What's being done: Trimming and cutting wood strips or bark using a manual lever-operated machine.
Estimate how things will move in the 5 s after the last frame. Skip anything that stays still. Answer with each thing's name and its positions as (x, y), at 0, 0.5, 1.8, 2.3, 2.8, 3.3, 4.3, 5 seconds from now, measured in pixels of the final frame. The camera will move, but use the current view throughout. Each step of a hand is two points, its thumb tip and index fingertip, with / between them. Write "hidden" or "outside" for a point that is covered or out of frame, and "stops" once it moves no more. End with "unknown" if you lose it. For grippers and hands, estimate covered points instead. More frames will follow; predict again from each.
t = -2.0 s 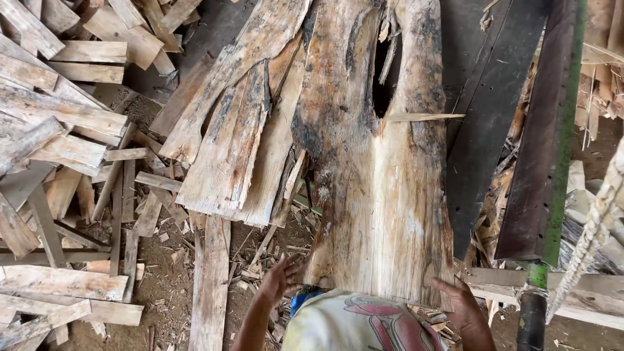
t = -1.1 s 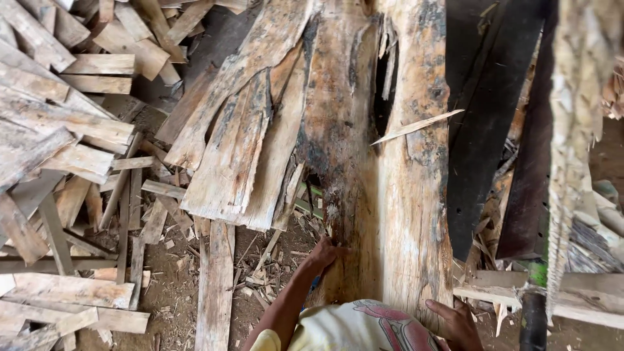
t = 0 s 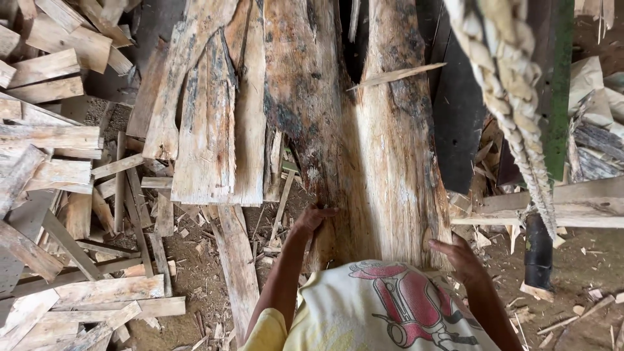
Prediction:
wide stained veneer sheet: (307, 102) (312, 83) (270, 99) (269, 104) (266, 105) (353, 21) stops
long mottled veneer strip: (398, 112) (400, 103) (403, 143) (398, 102) (394, 96) (398, 91) (467, 93) (462, 93)
left hand: (337, 212)/(333, 203) (346, 207)/(343, 195) (264, 213)/(262, 204) (275, 237)/(275, 233) (271, 235)/(269, 229) (309, 187)/(299, 173) (404, 211)/(401, 215) (374, 207)/(382, 217)
right hand: (431, 243)/(454, 237) (420, 245)/(438, 235) (448, 248)/(464, 239) (444, 249)/(444, 245) (433, 225)/(445, 225) (424, 220)/(422, 207) (448, 215)/(445, 211) (442, 214)/(455, 209)

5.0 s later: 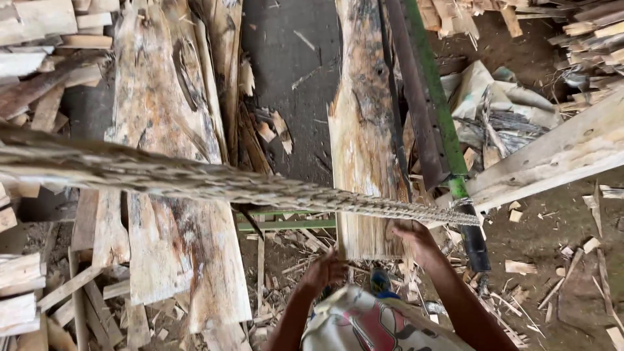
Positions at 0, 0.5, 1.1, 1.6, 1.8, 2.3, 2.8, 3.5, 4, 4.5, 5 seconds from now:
long mottled veneer strip: (366, 122) (368, 129) (366, 157) (363, 161) (363, 155) (354, 141) (363, 137) (362, 137) (364, 130) (361, 126) (360, 117)
green cutter lever with blade: (429, 102) (429, 102) (429, 102) (429, 102) (429, 102) (429, 102) (429, 102) (429, 102) (429, 102) (415, 85) (403, 89)
brownish veneer scrap: hidden hidden hidden hidden hidden hidden (306, 133) (552, 88) hidden hidden hidden
left hand: (329, 248)/(342, 253) (358, 246)/(359, 247) (362, 297)/(361, 296) (362, 291)/(359, 291) (361, 289)/(358, 289) (337, 267)/(339, 264) (316, 229)/(317, 231) (344, 214)/(324, 201) (355, 245)/(355, 243) (329, 239)/(338, 240) (360, 230)/(341, 218)
right hand: (393, 230)/(405, 220) (377, 234)/(402, 222) (376, 196)/(387, 184) (354, 175)/(366, 158) (361, 171)/(364, 167) (341, 146)/(349, 145) (355, 168)/(379, 139) (402, 251)/(418, 235) (404, 241)/(407, 240) (440, 233)/(442, 225) (443, 233)/(456, 199)

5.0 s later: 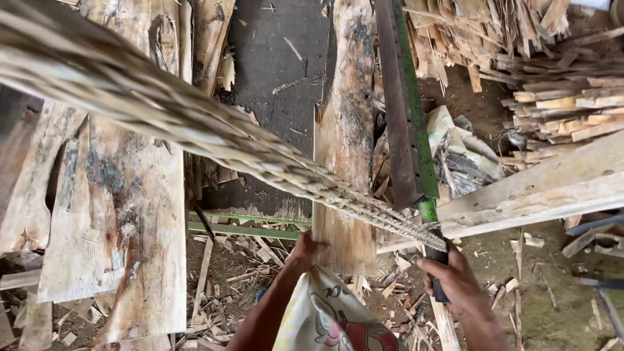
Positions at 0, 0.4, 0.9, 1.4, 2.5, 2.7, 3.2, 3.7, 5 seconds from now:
long mottled veneer strip: (346, 132) (345, 127) (341, 122) (341, 124) (346, 117) (345, 123) (344, 121) (333, 135) (335, 153)
green cutter lever with blade: (408, 117) (405, 116) (393, 116) (388, 120) (389, 126) (398, 129) (388, 131) (406, 139) (415, 137)
left hand: (330, 245)/(312, 230) (329, 238)/(315, 223) (326, 226)/(314, 214) (323, 220)/(313, 209) (327, 203)/(325, 195) (326, 204)/(322, 195) (327, 200)/(321, 190) (306, 238)/(288, 223) (294, 266)/(294, 265)
right hand: (418, 263)/(431, 229) (413, 260)/(425, 234) (410, 256)/(422, 226) (403, 257)/(410, 244) (397, 266)/(409, 252) (418, 264)/(425, 246) (388, 272)/(395, 260) (405, 269)/(415, 250) (373, 267)/(386, 264)

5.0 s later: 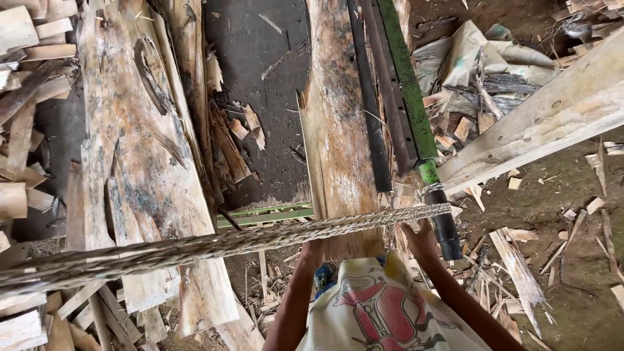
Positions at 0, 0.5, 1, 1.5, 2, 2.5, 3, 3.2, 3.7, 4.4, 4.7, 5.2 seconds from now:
long mottled veneer strip: (339, 122) (337, 124) (338, 113) (328, 113) (332, 118) (353, 125) (368, 144) (371, 140) (379, 141) (367, 126) (376, 128) (370, 116)
green cutter lever with blade: (402, 93) (402, 93) (402, 93) (402, 93) (402, 93) (402, 93) (402, 93) (402, 93) (402, 93) (411, 86) (411, 83) (396, 86)
left hand: (325, 239)/(327, 238) (331, 245)/(327, 244) (347, 223)/(324, 206) (367, 208)/(352, 185) (318, 197)/(313, 183) (326, 237)/(339, 234) (347, 256)/(352, 253) (343, 250)/(347, 248) (269, 252)/(256, 245) (369, 250)/(355, 232) (379, 259)/(373, 241) (379, 226)/(365, 214)
right hand: (403, 224)/(418, 218) (403, 223)/(406, 230) (489, 281)/(498, 284) (456, 256)/(453, 250) (438, 259)/(432, 256) (456, 214)/(442, 212) (400, 229)/(411, 240) (401, 223)/(410, 232) (414, 219)/(424, 227) (474, 213)/(449, 205) (440, 237)/(449, 201) (430, 236)/(439, 201)

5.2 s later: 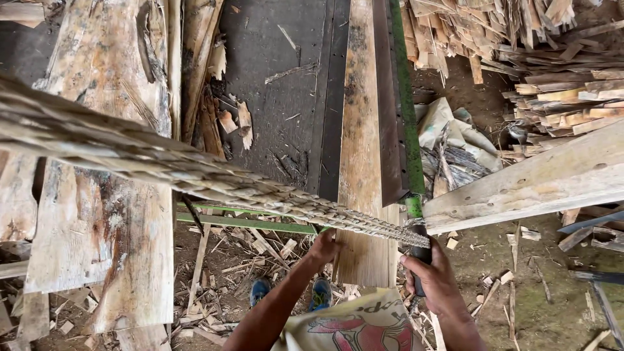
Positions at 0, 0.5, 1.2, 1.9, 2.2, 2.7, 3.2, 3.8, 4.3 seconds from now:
long mottled veneer strip: (363, 137) (368, 135) (361, 145) (360, 145) (363, 138) (362, 139) (356, 131) (352, 147) (355, 148)
green cutter lever with blade: (400, 112) (404, 114) (390, 136) (389, 139) (393, 134) (391, 134) (379, 134) (403, 141) (378, 98)
left hand: (346, 244)/(335, 230) (359, 239)/(359, 232) (357, 240)/(351, 229) (356, 205)/(352, 203) (358, 195)/(351, 185) (356, 199)/(347, 170) (347, 194)/(343, 172) (345, 203)/(335, 174) (348, 216)/(328, 185)
right hand: (402, 259)/(415, 229) (404, 255)/(413, 235) (393, 261)/(401, 248) (396, 260)/(404, 242) (391, 260)/(401, 244) (389, 261)/(402, 247) (379, 258)/(391, 243) (431, 257)/(409, 247) (385, 258)/(386, 248)

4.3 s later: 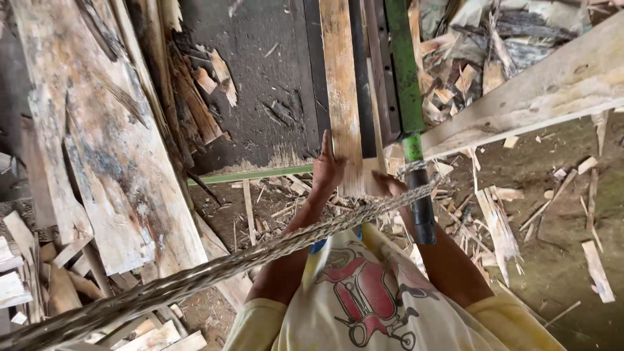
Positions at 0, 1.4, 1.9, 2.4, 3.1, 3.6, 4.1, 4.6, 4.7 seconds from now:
long mottled veneer strip: (340, 78) (262, 36) (24, 211) hidden hidden hidden hidden hidden hidden
green cutter lever with blade: (398, 68) (398, 68) (398, 68) (398, 68) (398, 68) (398, 68) outside (382, 6) (381, 9)
pale tapered veneer strip: hidden hidden hidden outside (281, 63) (307, 55) (331, 63) (337, 54) (335, 50)
left hand: (348, 159)/(320, 130) (286, 176)/(291, 182) (165, 255)/(172, 249) outside (298, 145)/(312, 148) (318, 171)/(323, 162) (335, 192)/(331, 182) (345, 187)/(337, 170) (347, 184)/(350, 172)

